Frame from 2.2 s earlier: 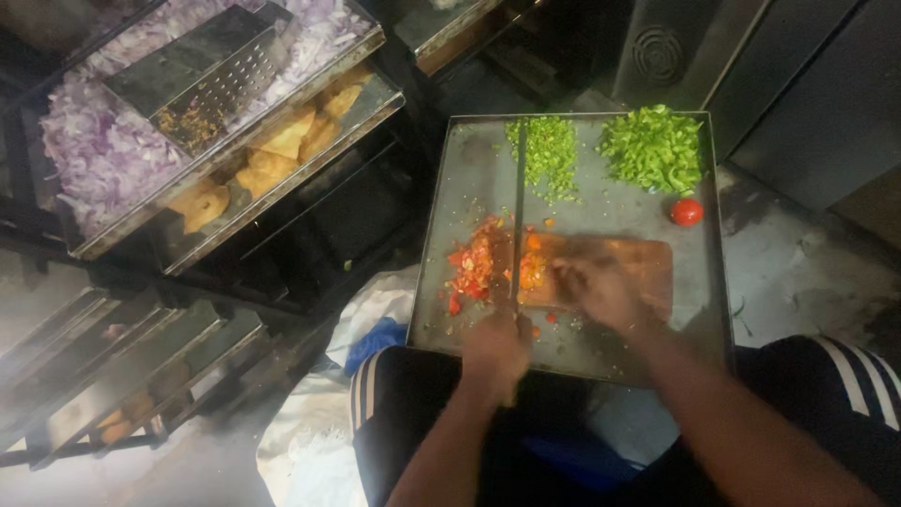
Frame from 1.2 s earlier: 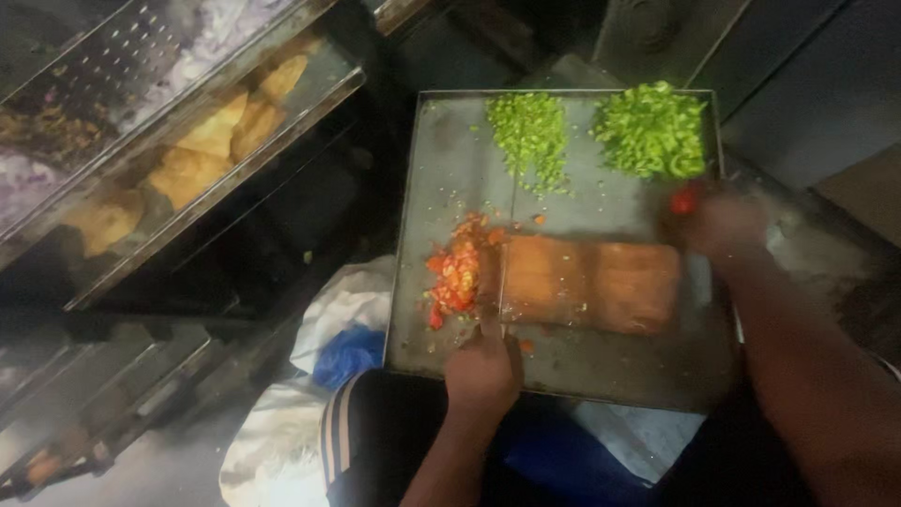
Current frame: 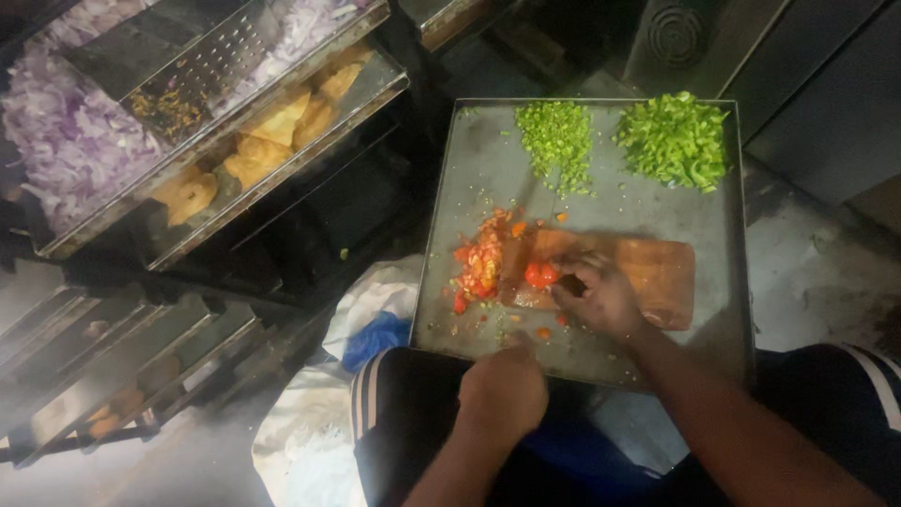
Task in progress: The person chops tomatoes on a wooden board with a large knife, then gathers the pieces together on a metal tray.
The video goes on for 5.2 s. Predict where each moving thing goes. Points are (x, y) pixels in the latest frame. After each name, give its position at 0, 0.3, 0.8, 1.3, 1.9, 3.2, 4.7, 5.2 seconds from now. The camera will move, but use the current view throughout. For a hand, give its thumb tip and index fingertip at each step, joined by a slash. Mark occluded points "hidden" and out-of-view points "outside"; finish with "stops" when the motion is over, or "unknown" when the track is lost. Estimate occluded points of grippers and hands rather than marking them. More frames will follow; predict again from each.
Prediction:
large knife: (518, 253) (555, 242) (531, 237) (517, 243) (522, 259) (534, 248) (539, 250) (494, 259)
left hand: (529, 372)/(515, 343) (539, 325)/(530, 321) (534, 318)/(518, 310) (522, 320)/(508, 309) (527, 338)/(517, 324) (543, 322)/(539, 322) (543, 321)/(536, 311) (509, 321)/(496, 322)
right hand: (554, 290)/(554, 265) (551, 289)/(560, 259) (562, 262)/(561, 231) (554, 269)/(554, 244) (555, 280)/(553, 261) (551, 278)/(548, 267) (554, 279)/(553, 273) (563, 287)/(523, 269)

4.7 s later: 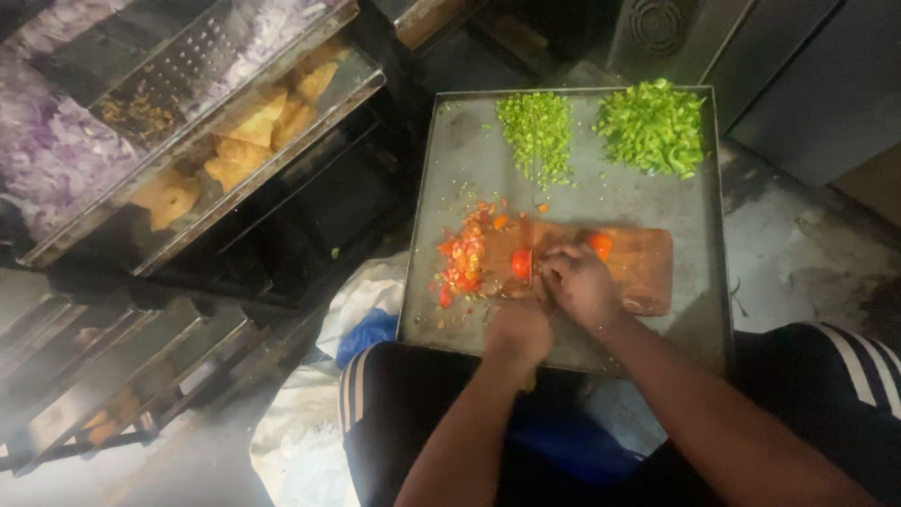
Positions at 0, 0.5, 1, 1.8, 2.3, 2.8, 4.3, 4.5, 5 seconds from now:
large knife: (531, 242) (485, 253) (511, 248) (514, 242) (535, 237) (542, 240) (520, 239) stops
small red tomato: (524, 263) (532, 261) (541, 258) (528, 256) (528, 258) (529, 254) (529, 260) stops
left hand: (537, 314)/(529, 304) (501, 315)/(489, 316) (521, 320)/(513, 313) (531, 321)/(525, 314) (541, 306)/(522, 297) (541, 321)/(535, 316) (525, 315)/(518, 308) (521, 318)/(515, 312) (533, 311)/(526, 303)
right hand: (546, 271)/(545, 265) (556, 278)/(515, 262) (557, 275)/(552, 258) (552, 277)/(546, 267) (554, 276)/(552, 266) (555, 272)/(557, 268) (537, 271)/(538, 257) stops

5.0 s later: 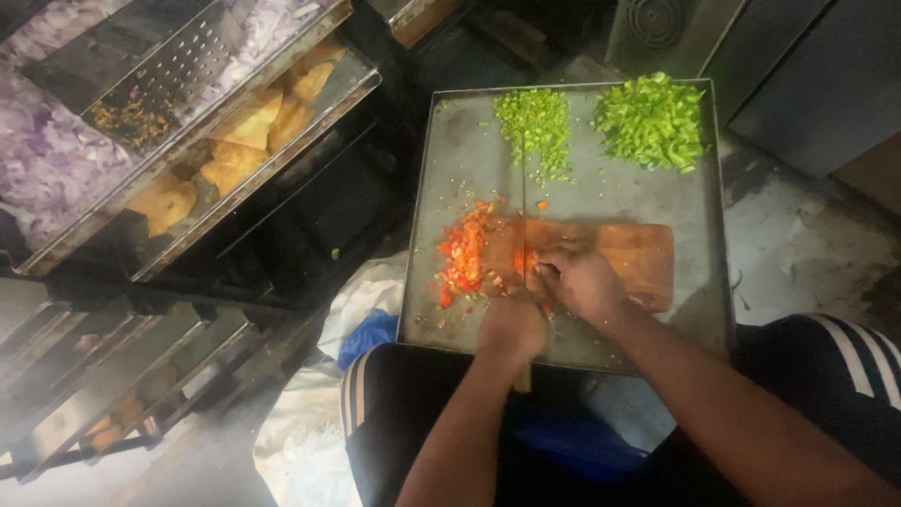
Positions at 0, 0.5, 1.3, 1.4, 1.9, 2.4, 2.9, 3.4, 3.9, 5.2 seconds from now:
large knife: (522, 239) (525, 238) (540, 235) (542, 237) (497, 244) (515, 243) (524, 240) (538, 232) stops
left hand: (533, 310)/(526, 302) (532, 307)/(521, 304) (537, 315)/(528, 303) (542, 316)/(531, 309) (511, 313)/(498, 310) (522, 324)/(514, 320) (530, 318)/(523, 317) (538, 306)/(530, 300) (541, 299)/(532, 293) (551, 318)/(549, 309)
right hand: (541, 269)/(538, 257) (549, 277)/(551, 273) (548, 273)/(555, 273) (549, 269)/(555, 268) (555, 274)/(518, 249) (549, 276)/(549, 253) (552, 272)/(550, 262) (552, 271)/(551, 260) (555, 272)/(558, 267) (558, 271)/(556, 267)

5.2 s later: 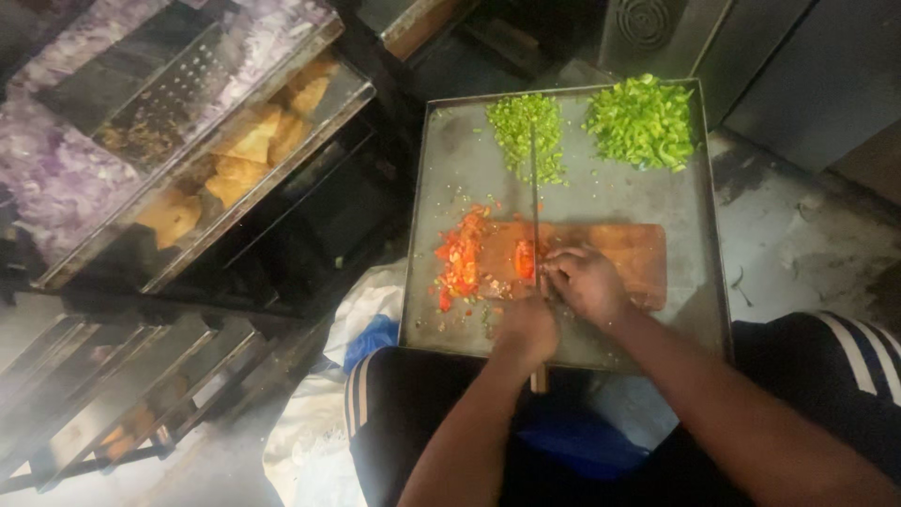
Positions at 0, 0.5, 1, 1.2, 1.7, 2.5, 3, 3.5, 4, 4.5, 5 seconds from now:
large knife: (536, 237) (543, 242) (535, 233) (482, 235) (419, 226) (382, 224) (389, 222) (398, 222) (401, 220) (390, 221) (401, 223)
pile of chopped tomato: (459, 258) (459, 258) (459, 258) (459, 258) (464, 261) (466, 237) (456, 254) (452, 244) (451, 243) (460, 243) (451, 220)
wooden cutting board: (574, 263) (574, 263) (574, 263) (574, 263) (574, 263) (574, 263) (574, 263) (574, 263) (574, 263) (595, 262) (568, 256)
left hand: (545, 320)/(544, 310) (544, 310)/(530, 307) (539, 301)/(530, 293) (487, 310)/(479, 305) (447, 281)/(438, 285) (421, 275)/(416, 290) (427, 272)/(422, 279) (432, 270)/(429, 275) (436, 270)/(430, 275) (429, 268)/(424, 271) (438, 272)/(435, 280)
right hand: (549, 273)/(548, 269) (550, 271)/(553, 268) (547, 275)/(546, 266) (544, 268)/(556, 227) (468, 224)/(476, 193) (440, 291)/(448, 275) (473, 222)/(475, 216) (553, 207)/(562, 205) (499, 304)/(493, 274) (485, 312)/(495, 255) (472, 226)/(510, 184)

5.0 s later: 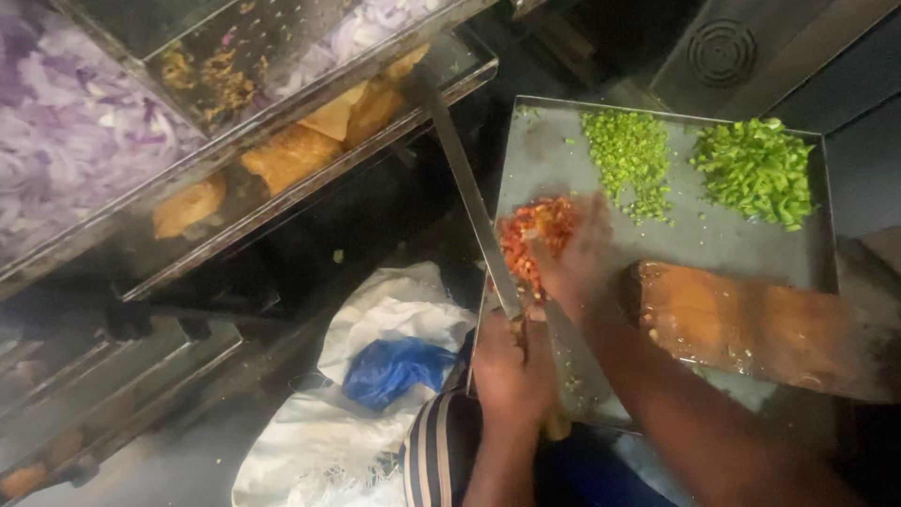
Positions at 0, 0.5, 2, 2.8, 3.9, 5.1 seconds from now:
pile of chopped tomato: (535, 239) (532, 241) (530, 221) (534, 193) (538, 190) (531, 158)
left hand: (536, 312)/(524, 319) (533, 323)/(520, 321) (559, 333)/(542, 346) (555, 327)/(539, 341) (536, 320)/(517, 318) (550, 322)/(532, 323)
right hand: (536, 244)/(589, 201) (575, 188)/(572, 172) (558, 324)/(516, 314) (563, 179)/(561, 168) (538, 241)/(562, 211) (500, 264)/(500, 259)

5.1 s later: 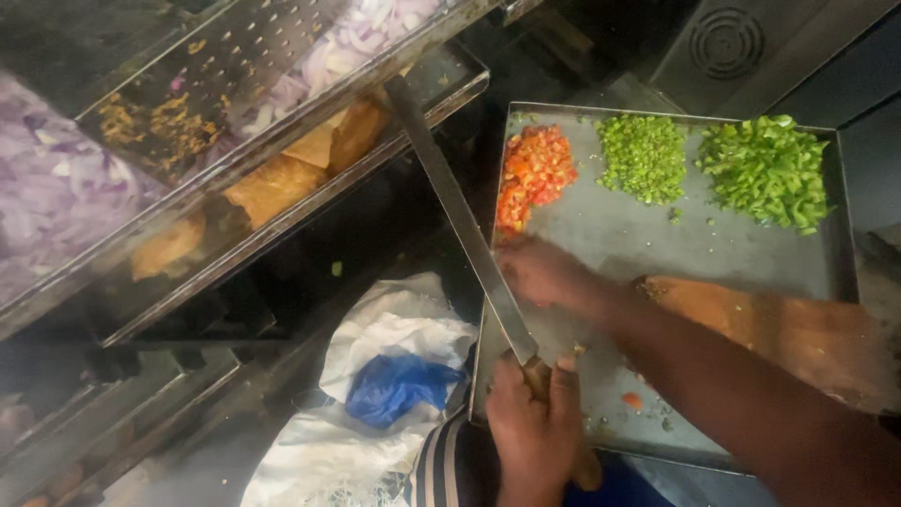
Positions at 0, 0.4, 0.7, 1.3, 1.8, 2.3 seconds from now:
large knife: (479, 261) (481, 274) (481, 279) (495, 281) (507, 281) (532, 274)
left hand: (563, 360)/(544, 361) (549, 361)/(534, 356) (549, 352)/(532, 348) (548, 352)/(527, 346) (553, 354)/(533, 347) (570, 355)/(552, 346)
right hand: (506, 284)/(506, 278) (541, 293)/(527, 282) (566, 360)/(549, 343) (640, 426)/(614, 398) (662, 424)/(644, 407) (605, 380)/(594, 366)

